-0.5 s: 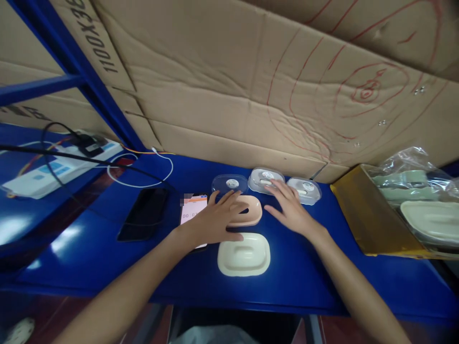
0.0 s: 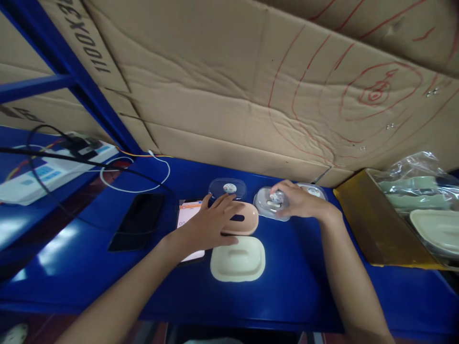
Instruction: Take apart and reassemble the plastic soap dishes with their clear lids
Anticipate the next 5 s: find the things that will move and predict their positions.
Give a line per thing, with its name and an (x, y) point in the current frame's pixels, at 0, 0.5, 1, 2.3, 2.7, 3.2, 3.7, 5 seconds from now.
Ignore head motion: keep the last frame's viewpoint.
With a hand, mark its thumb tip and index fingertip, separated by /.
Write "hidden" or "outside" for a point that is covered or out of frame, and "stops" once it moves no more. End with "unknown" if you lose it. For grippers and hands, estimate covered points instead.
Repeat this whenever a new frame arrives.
grey slotted soap dish: (273, 205) (279, 217) (278, 219) (285, 214) (279, 211) stops
grey slotted soap dish: (312, 193) (312, 193) (312, 193) (312, 193) (312, 193) (312, 193) (314, 211) (314, 212)
clear lid with sticker: (275, 199) (280, 206) (269, 185) stops
clear lid with sticker: (312, 189) (312, 189) (312, 189) (312, 189) (312, 189) (312, 189) (316, 206) (303, 187)
left hand: (234, 237)/(244, 210) (236, 236)/(243, 214) (237, 236)/(243, 213) (242, 232)/(247, 210) (239, 234)/(244, 211) stops
right hand: (279, 213)/(271, 196) (281, 220)/(272, 199) (266, 195)/(262, 183) (291, 235)/(283, 222) (281, 227)/(274, 215) (290, 217)/(283, 207) (312, 220)/(313, 199) (304, 194)/(299, 183)

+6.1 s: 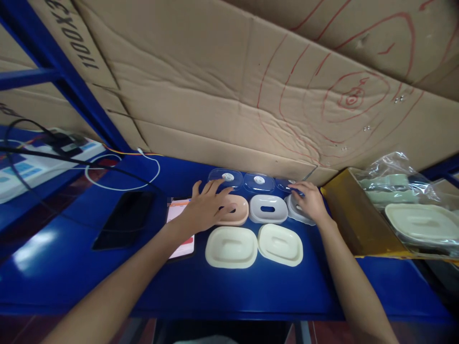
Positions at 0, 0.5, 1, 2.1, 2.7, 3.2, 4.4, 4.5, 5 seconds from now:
cream soap dish base: (232, 247) (232, 247) (232, 247) (235, 248) (225, 246) (221, 247) (226, 244) stops
cream soap dish base: (280, 245) (280, 245) (280, 245) (280, 245) (280, 245) (280, 245) (272, 236) (270, 236) (281, 235)
left hand: (233, 205)/(232, 191) (231, 207)/(231, 192) (234, 220)/(238, 202) (247, 264)/(248, 246) (252, 282)/(264, 260) (254, 259)/(252, 255) (233, 221)/(239, 205) (228, 225)/(235, 202) (227, 221)/(232, 199)
right hand: (293, 191)/(287, 188) (293, 194)/(286, 192) (299, 223)/(299, 209) (301, 218)/(298, 209) (295, 233)/(298, 233) (299, 241)/(298, 242) (267, 241)/(264, 232) (257, 253)/(250, 235) (250, 258)/(241, 246)

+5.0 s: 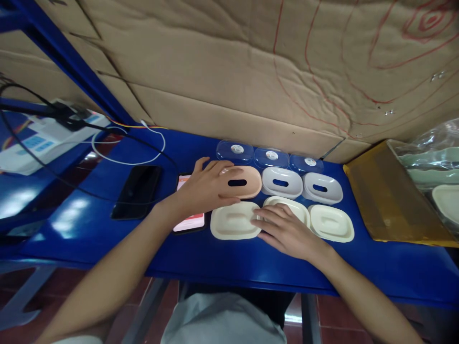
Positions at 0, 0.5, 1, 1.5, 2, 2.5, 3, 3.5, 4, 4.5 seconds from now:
peach slotted soap dish: (237, 183) (239, 209) (243, 211) (244, 204) (242, 203) (242, 203) (243, 205) (246, 203) stops
clear lid with sticker: (235, 152) (235, 152) (235, 152) (235, 152) (235, 152) (235, 156) (244, 198) stops
left hand: (236, 197)/(241, 174) (239, 225)/(248, 197) (242, 232)/(251, 202) (240, 219)/(248, 197) (242, 188)/(247, 168) (236, 170)/(239, 151) (240, 214)/(246, 191) (246, 216)/(251, 195) stops
right hand: (260, 234)/(250, 222) (268, 225)/(264, 220) (261, 227)/(252, 218) (263, 222)/(252, 213) (263, 220)/(250, 209) (267, 216)/(252, 203) (266, 215)/(260, 195) (266, 214)/(258, 196) stops

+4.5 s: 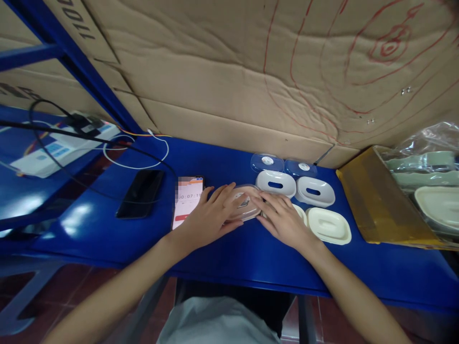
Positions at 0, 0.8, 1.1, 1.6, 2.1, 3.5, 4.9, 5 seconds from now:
peach slotted soap dish: (242, 205) (242, 204) (230, 174) (235, 157) stops
grey slotted soap dish: (276, 185) (276, 185) (276, 185) (276, 185) (276, 184) (266, 195) (259, 201) (259, 202)
clear lid with sticker: (242, 201) (243, 199) (232, 169) (236, 152) stops
cream soap dish base: (298, 216) (298, 216) (298, 216) (298, 216) (286, 218) (257, 209) hidden hidden
left hand: (240, 219)/(246, 195) (239, 215)/(247, 196) (229, 183)/(235, 167) (233, 164)/(241, 150) (269, 241)/(279, 224) (242, 212)/(250, 184) (244, 212)/(250, 192) (243, 212)/(250, 191)
right hand: (260, 215)/(250, 195) (262, 213)/(251, 195) (262, 214)/(255, 198) (262, 215)/(254, 201) (284, 199)/(280, 184) (270, 209)/(273, 185) (322, 202)/(321, 188) unknown

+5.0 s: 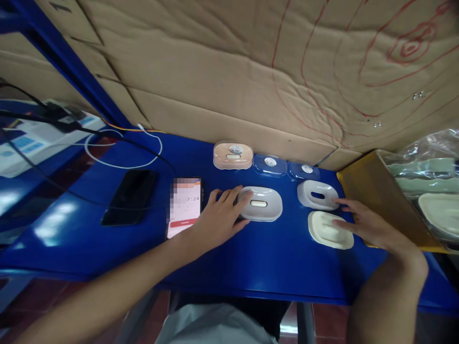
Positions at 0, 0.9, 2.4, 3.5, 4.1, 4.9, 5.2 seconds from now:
clear lid with sticker: (270, 164) (270, 164) (269, 167) (259, 200) stops
cream soap dish base: (331, 230) (329, 232) (306, 234) stops
left hand: (244, 216)/(251, 195) (244, 216)/(252, 195) (247, 217)/(252, 189) (253, 216)/(258, 198) (252, 218)/(263, 201) stops

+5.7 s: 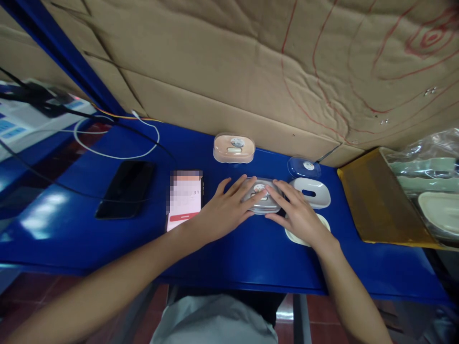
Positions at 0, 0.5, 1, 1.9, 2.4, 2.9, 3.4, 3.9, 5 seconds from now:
grey slotted soap dish: (260, 199) (259, 198) (259, 197) (260, 195) (259, 194) (249, 194) (238, 177) stops
grey slotted soap dish: (311, 193) (311, 193) (311, 193) (311, 193) (311, 193) (315, 192) (315, 194) (296, 192) (274, 205)
clear lid with sticker: (260, 192) (259, 191) (259, 190) (259, 189) (259, 190) (250, 189) (238, 171) stops
cream soap dish base: (308, 229) (308, 229) (308, 229) (308, 228) (297, 226) (289, 228) (288, 229) (270, 213) (267, 222)
left hand: (251, 209)/(267, 191) (249, 208)/(266, 192) (250, 207)/(266, 190) (249, 205)/(262, 191) (252, 210)/(263, 190) (263, 242)/(277, 221) (267, 245)/(280, 224) (258, 229)/(267, 204) (252, 222)/(257, 198)
right hand: (268, 215)/(266, 187) (267, 214)/(265, 187) (268, 211)/(265, 186) (294, 209)/(292, 186) (285, 213)/(285, 185) (306, 203)/(314, 178) (312, 205)/(316, 179) (299, 210)/(303, 183) (276, 224)/(273, 192)

